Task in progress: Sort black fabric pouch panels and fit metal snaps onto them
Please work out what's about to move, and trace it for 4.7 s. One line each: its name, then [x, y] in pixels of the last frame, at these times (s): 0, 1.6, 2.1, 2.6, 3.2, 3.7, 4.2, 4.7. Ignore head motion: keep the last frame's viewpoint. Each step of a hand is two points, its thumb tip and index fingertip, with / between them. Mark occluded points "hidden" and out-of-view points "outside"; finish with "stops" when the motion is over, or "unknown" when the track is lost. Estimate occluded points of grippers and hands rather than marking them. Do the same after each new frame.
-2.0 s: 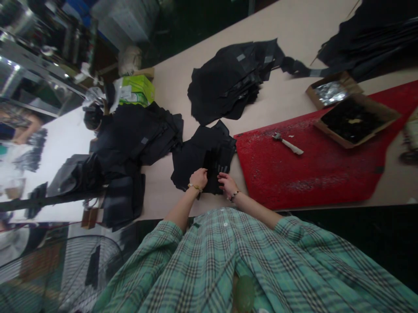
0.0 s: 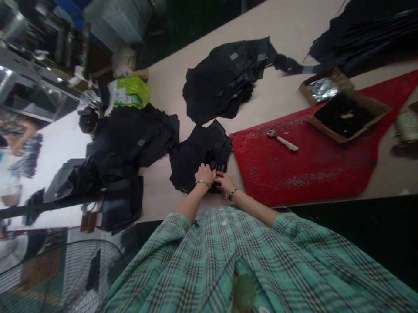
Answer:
left hand: [215, 170]/[209, 169] [208, 171]/[210, 160] [209, 171]/[208, 161] [206, 174]/[210, 159] [207, 173]/[211, 167] stops
right hand: [215, 180]/[215, 173] [217, 179]/[220, 170] [220, 179]/[222, 169] unknown

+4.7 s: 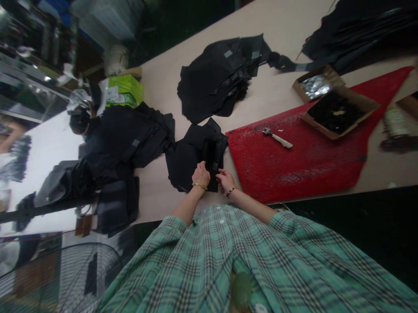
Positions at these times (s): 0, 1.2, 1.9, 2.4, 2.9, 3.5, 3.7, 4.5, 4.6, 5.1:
thick bunch of black pouch panels: [190, 158] [190, 158] [189, 158] [189, 157] [189, 158] [189, 156] [189, 156] [189, 155] [189, 153] [111, 111]
left hand: [206, 171]/[206, 164] [211, 174]/[208, 167] [206, 170]/[208, 165] [204, 170]/[203, 162] [211, 173]/[207, 166] [202, 171]/[205, 169] [206, 171]/[207, 170] [206, 172]/[205, 168] [198, 169]/[197, 166] [125, 132]/[117, 128]

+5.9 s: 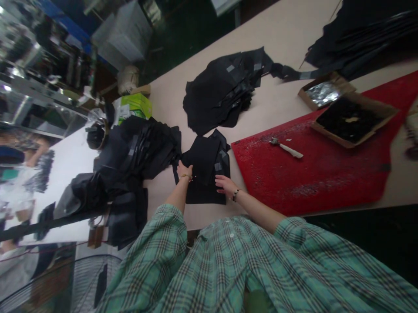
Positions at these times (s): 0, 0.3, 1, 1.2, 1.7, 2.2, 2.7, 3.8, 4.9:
rectangular black fabric panel: hidden hidden [181, 169] [187, 171] [187, 174] [169, 181] [147, 189] [125, 215] [125, 215]
thin bunch of black pouch panels: [206, 161] [209, 162] [209, 167] [209, 166] [209, 165] [200, 169] [197, 172] [196, 170] [200, 167]
left hand: [192, 165]/[182, 162] [196, 161]/[194, 160] [177, 186]/[169, 182] [185, 184]/[176, 179] [198, 185]/[195, 179] unknown
right hand: [216, 181]/[215, 177] [213, 183]/[212, 186] [203, 187]/[204, 186] [202, 196]/[200, 192] [205, 181]/[205, 174] [215, 174]/[216, 171] [219, 180]/[219, 175] [214, 193]/[212, 184] [224, 160]/[224, 154]

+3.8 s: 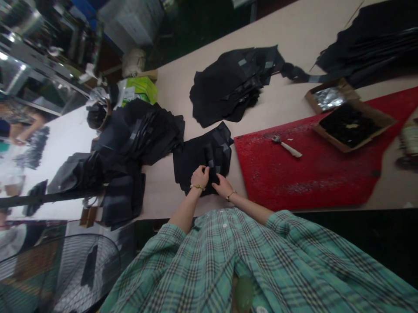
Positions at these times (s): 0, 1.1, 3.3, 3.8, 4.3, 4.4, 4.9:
thin bunch of black pouch panels: [196, 161] [200, 158] [123, 106] [137, 117] stops
bunch of angular black fabric panels: hidden hidden [202, 157] [201, 156] [202, 174] [201, 173] [247, 143]
stack of rectangular black fabric panels: hidden hidden [185, 179] [187, 179] [188, 192] [189, 191] [190, 172]
left hand: [206, 169]/[206, 168] [200, 171]/[201, 162] [108, 119]/[89, 99] [199, 171]/[195, 158] [200, 193]/[194, 179] [200, 191]/[194, 178] [212, 180]/[205, 173]
right hand: [212, 184]/[211, 175] [226, 154]/[226, 147] [208, 181]/[205, 178] [220, 161]/[225, 153] unknown

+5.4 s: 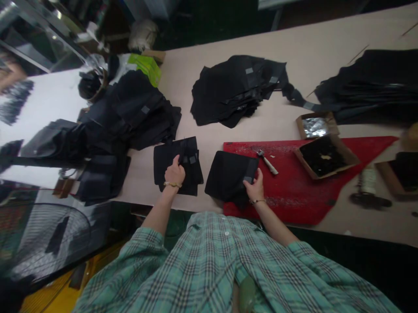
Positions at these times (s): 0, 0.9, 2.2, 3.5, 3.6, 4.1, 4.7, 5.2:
bunch of angular black fabric panels: [232, 177] [220, 178] [228, 178] [227, 176] [228, 180] [227, 180] [224, 180] [221, 179]
left hand: [183, 168]/[180, 159] [185, 166]/[186, 160] [197, 162]/[192, 157] [236, 186]/[239, 184] [228, 180]/[229, 177] [197, 164]/[195, 159] stops
right hand: [242, 180]/[254, 169] [235, 180]/[248, 175] [245, 188]/[253, 183] [244, 184]/[243, 184] [244, 185]/[246, 184] [244, 187]/[252, 180] [238, 191]/[237, 180] [235, 193]/[226, 186]

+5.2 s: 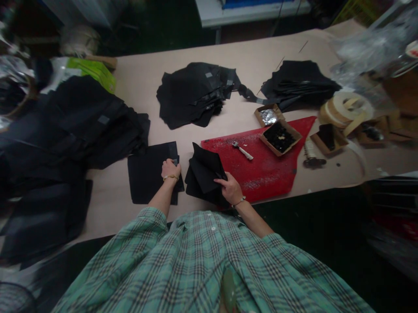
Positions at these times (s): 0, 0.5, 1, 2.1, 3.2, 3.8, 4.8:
bunch of angular black fabric panels: [208, 174] [202, 179] [204, 179] [202, 174] [218, 169] stops
left hand: [178, 164]/[174, 162] [174, 163]/[171, 158] [200, 176]/[200, 169] [206, 193]/[206, 187] [179, 170]/[175, 166] [139, 167]/[144, 161] [168, 170]/[169, 171]
right hand: [224, 184]/[213, 180] [220, 186]/[213, 187] [217, 184]/[212, 186] [217, 183]/[212, 185] [232, 167]/[232, 166] [232, 173]/[233, 172] [232, 173]/[233, 172]

